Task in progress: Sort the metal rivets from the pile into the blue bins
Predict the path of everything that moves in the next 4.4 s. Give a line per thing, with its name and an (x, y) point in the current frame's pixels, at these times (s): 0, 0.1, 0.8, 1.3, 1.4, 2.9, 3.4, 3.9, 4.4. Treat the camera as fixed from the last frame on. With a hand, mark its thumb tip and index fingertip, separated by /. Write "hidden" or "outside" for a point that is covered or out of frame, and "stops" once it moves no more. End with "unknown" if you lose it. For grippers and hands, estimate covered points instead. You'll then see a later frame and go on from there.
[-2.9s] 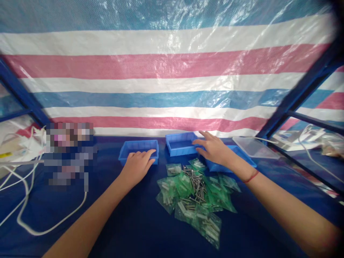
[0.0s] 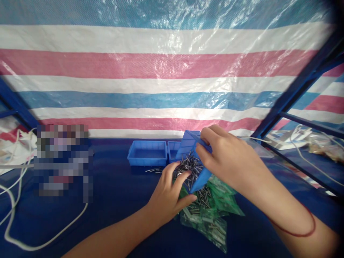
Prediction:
blue plastic bin: (195, 162) (194, 162) (199, 161) (207, 163) (210, 162) (231, 152) (224, 153) stops
heap of metal rivets: (189, 168) (189, 169) (190, 178) (195, 186) (195, 187) (197, 189) (196, 185) (196, 185) (196, 188)
large green bag of rivets: (214, 231) (214, 231) (214, 231) (214, 231) (214, 231) (214, 231) (214, 231) (214, 231) (211, 221)
left hand: (195, 199)/(189, 174) (197, 201)/(188, 174) (195, 198)/(189, 174) (191, 192)/(192, 175) (191, 192)/(193, 175) (199, 234)/(203, 187) (174, 172)/(174, 156) (166, 166)/(166, 158) (201, 231)/(200, 186)
right hand: (201, 144)/(204, 148) (201, 144)/(204, 149) (201, 146)/(204, 148) (208, 144)/(210, 145) (209, 143)/(213, 143) (253, 146)/(247, 148) (241, 149)/(237, 152) unknown

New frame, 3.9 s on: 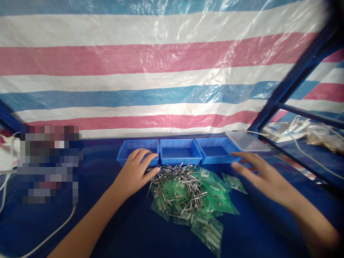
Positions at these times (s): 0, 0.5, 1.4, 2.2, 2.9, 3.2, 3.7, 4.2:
heap of metal rivets: (184, 188) (187, 190) (184, 185) (175, 186) (173, 188) (176, 192) (183, 194) (183, 194)
large green bag of rivets: (208, 232) (203, 223) (204, 217) (207, 226) (210, 235) (206, 220) stops
left hand: (156, 167)/(157, 158) (190, 235)/(190, 187) (186, 207)/(187, 183) (168, 184)/(172, 164) (172, 212)/(166, 178) (174, 196)/(171, 171) (170, 174)/(171, 176) (168, 172)/(170, 178)

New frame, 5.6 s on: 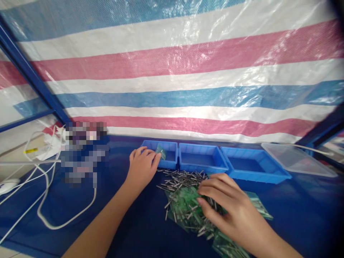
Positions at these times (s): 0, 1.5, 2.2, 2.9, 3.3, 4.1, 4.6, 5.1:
small green rivet bag: hidden (198, 183) (195, 175) (182, 155) (165, 156) stops
left hand: (159, 156)/(159, 158) (186, 179)/(188, 182) (184, 176)/(188, 176) (170, 158)/(169, 154) (159, 153)/(159, 151) (189, 183)/(189, 191) (187, 179)/(190, 174) (188, 178)/(189, 172)
right hand: (202, 201)/(198, 199) (211, 190)/(206, 183) (210, 182)/(206, 188) (204, 195)/(201, 189) (200, 203)/(196, 203) (211, 186)/(210, 186) (210, 186)/(206, 183) (208, 192)/(202, 185)

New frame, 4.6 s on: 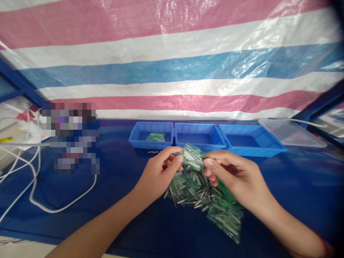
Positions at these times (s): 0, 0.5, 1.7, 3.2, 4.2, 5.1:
small green rivet bag: (193, 158) (191, 158) (154, 136) (154, 136) (154, 136) hidden
small green rivet bag: hidden hidden hidden (190, 159) (187, 154) (159, 136)
left hand: (182, 159)/(185, 154) (183, 158)/(184, 152) (149, 136)/(148, 140) (182, 159)/(182, 157) (175, 152)/(173, 151) (157, 141)/(160, 137)
right hand: (206, 164)/(202, 162) (203, 170)/(198, 164) (182, 200)/(179, 189) (201, 166)/(199, 170) (205, 169)/(200, 159) (208, 176)/(207, 179)

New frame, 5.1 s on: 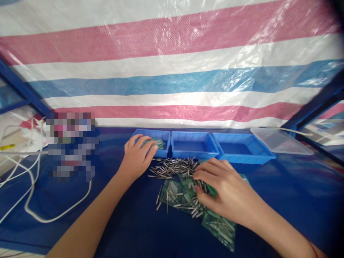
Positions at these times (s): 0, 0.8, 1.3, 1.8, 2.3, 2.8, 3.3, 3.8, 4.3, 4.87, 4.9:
small green rivet bag: hidden (205, 170) (189, 170) (188, 168) (152, 138) (149, 143) stops
small green rivet bag: hidden hidden hidden hidden (208, 169) (208, 169) (206, 168) (194, 172) (189, 166) (186, 167) (185, 166)
left hand: (155, 149)/(157, 145) (186, 183)/(188, 166) (178, 169)/(178, 174) (175, 163)/(180, 165) (147, 141)/(148, 138) (150, 147)/(151, 145) (181, 173)/(184, 158) (188, 178)/(186, 181) (179, 167)/(178, 176) (175, 165)/(177, 165) (173, 163)/(175, 162)
right hand: (201, 183)/(201, 185) (215, 178)/(214, 182) (203, 174)/(202, 180) (202, 173)/(195, 162) (213, 164)/(209, 161) (221, 183)/(218, 171) (212, 170)/(208, 172) (204, 172)/(195, 165) (203, 167)/(201, 175) (202, 172)/(197, 164) (203, 172)/(197, 161)

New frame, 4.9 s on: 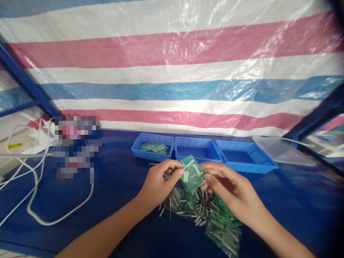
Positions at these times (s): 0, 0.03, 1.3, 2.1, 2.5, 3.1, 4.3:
small green rivet bag: (192, 173) (191, 172) (151, 147) (151, 147) (151, 147) hidden hidden
small green rivet bag: hidden hidden hidden (193, 173) (191, 169) (159, 148) (155, 146)
left hand: (180, 171)/(182, 170) (178, 168)/(180, 168) (174, 163)/(177, 155) (183, 174)/(182, 179) (177, 166)/(185, 166) (152, 147)/(155, 145) (183, 175)/(186, 181)

